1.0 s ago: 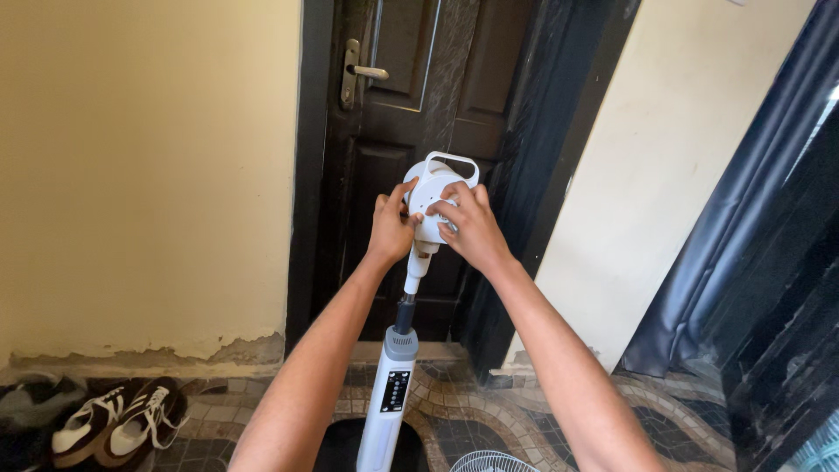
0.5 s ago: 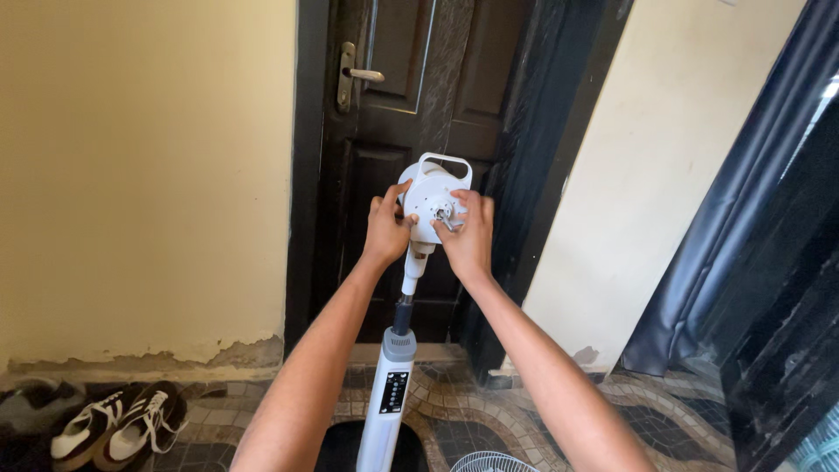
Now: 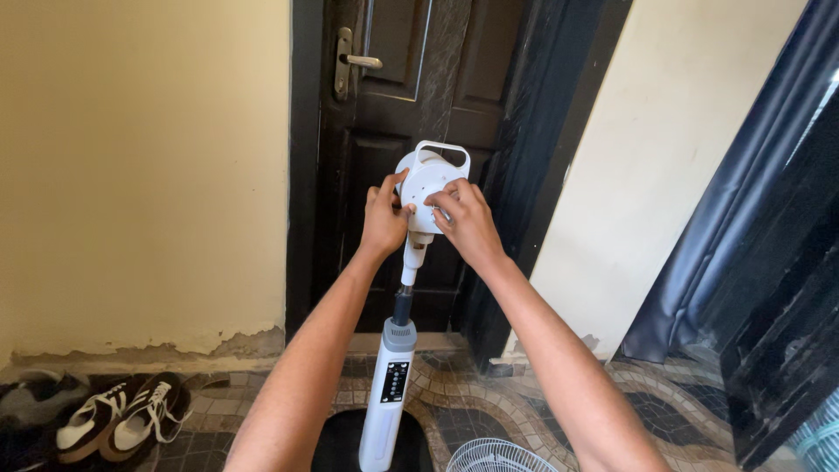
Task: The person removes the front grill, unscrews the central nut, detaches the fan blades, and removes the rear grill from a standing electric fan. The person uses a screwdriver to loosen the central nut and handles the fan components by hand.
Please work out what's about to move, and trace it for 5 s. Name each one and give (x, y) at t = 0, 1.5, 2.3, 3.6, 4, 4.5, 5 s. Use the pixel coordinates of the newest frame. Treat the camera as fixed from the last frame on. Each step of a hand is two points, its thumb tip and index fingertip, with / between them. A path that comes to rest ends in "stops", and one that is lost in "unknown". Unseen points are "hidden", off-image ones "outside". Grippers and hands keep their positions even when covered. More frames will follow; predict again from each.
right hand: (433, 214)/(429, 201) (426, 219)/(427, 198) (426, 217)/(437, 191) (433, 219)/(432, 191) (431, 216)/(450, 189) (431, 218)/(425, 201) (426, 214)/(436, 188)

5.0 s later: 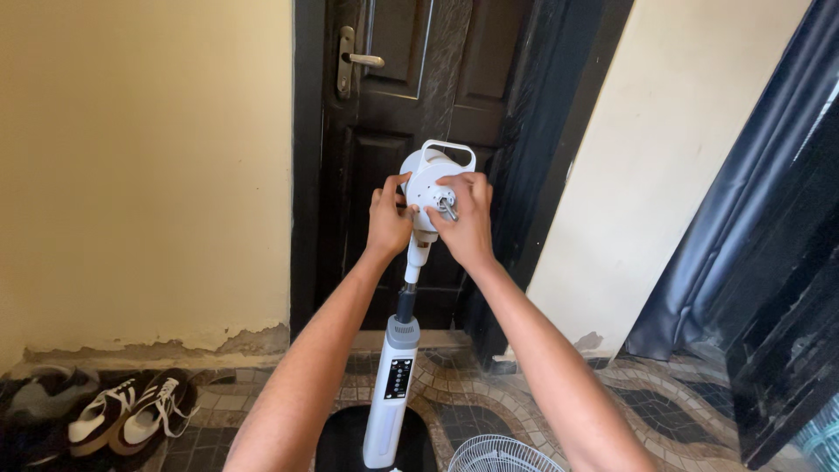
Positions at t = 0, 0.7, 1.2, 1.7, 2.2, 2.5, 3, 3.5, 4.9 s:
left hand: (414, 209)/(408, 176) (417, 214)/(401, 178) (418, 215)/(401, 179) (419, 214)/(401, 179) (418, 214)/(401, 177) (418, 214)/(401, 177) (419, 214)/(400, 179) (420, 216)/(401, 180) (434, 223)/(443, 182)
right hand: (429, 211)/(439, 184) (429, 208)/(433, 188) (429, 215)/(427, 192) (427, 200)/(448, 180) (428, 207)/(446, 184) (427, 202)/(451, 188) (431, 217)/(428, 191) (429, 212)/(439, 184) (451, 225)/(476, 195)

